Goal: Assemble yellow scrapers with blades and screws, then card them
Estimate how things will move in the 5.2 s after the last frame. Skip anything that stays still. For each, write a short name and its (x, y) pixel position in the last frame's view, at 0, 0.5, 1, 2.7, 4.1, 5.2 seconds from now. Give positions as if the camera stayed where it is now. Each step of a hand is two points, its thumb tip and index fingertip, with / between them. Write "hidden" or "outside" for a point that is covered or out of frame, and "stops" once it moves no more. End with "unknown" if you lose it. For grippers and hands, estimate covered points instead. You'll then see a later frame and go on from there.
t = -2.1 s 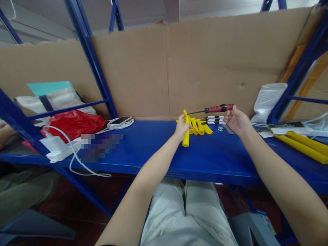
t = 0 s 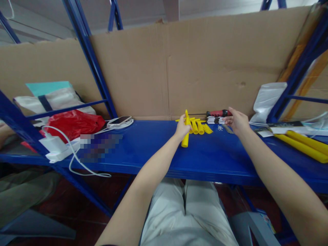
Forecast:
red and black screwdriver: (215, 113) (213, 112) (214, 113) (200, 132) (199, 134) (200, 135)
left hand: (190, 128)/(187, 114) (190, 128)/(186, 113) (191, 127)/(187, 113) (185, 127)/(185, 120) (185, 127)/(184, 120) (185, 123)/(189, 119)
right hand: (228, 106)/(229, 111) (225, 105)/(227, 110) (225, 104)/(227, 111) (205, 129)/(209, 131) (210, 131)/(213, 134) (220, 125)/(220, 128)

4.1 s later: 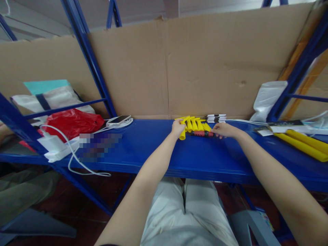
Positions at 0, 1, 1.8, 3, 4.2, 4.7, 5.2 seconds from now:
black and white packaging card: hidden hidden (214, 117) (211, 106) (195, 122) (194, 119) (202, 113)
left hand: (184, 126)/(184, 119) (184, 122)/(188, 118) (179, 124)/(184, 121) (180, 124)/(184, 121) (185, 124)/(189, 127) (183, 124)/(189, 122) (190, 128)/(187, 127)
right hand: (210, 130)/(213, 133) (219, 124)/(220, 127) (216, 116)/(218, 112) (217, 111)/(219, 111) (203, 124)/(205, 122) (202, 122)/(205, 118) (207, 115)/(213, 117)

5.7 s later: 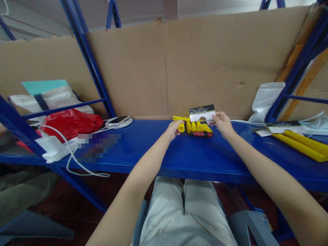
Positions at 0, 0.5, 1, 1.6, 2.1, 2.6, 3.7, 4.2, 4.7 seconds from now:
yellow T-shaped scraper: (181, 126) (173, 120) (171, 123) (176, 122) (182, 125) (200, 132) (203, 140) (203, 138) hidden
black and white packaging card: (202, 113) (201, 115) (198, 116) (193, 119) (193, 119) (193, 118) (189, 126) (188, 125) hidden
left hand: (184, 121)/(184, 122) (177, 118)/(175, 118) (169, 117)/(171, 116) (180, 117)/(177, 117) (181, 115)/(180, 116) (191, 122)/(190, 120) (183, 125)/(180, 118) (181, 122)/(178, 117) (180, 124)/(180, 117)
right hand: (209, 114)/(214, 116) (207, 115)/(212, 117) (206, 114)/(210, 118) (202, 119)/(205, 121) (201, 118)/(204, 120) (201, 117)/(204, 120) (197, 125)/(198, 124) (195, 134)/(189, 131) unknown

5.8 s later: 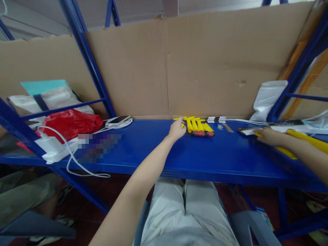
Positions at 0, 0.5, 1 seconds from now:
left hand: (183, 126)/(185, 119) (183, 127)/(186, 122) (190, 132)/(193, 129)

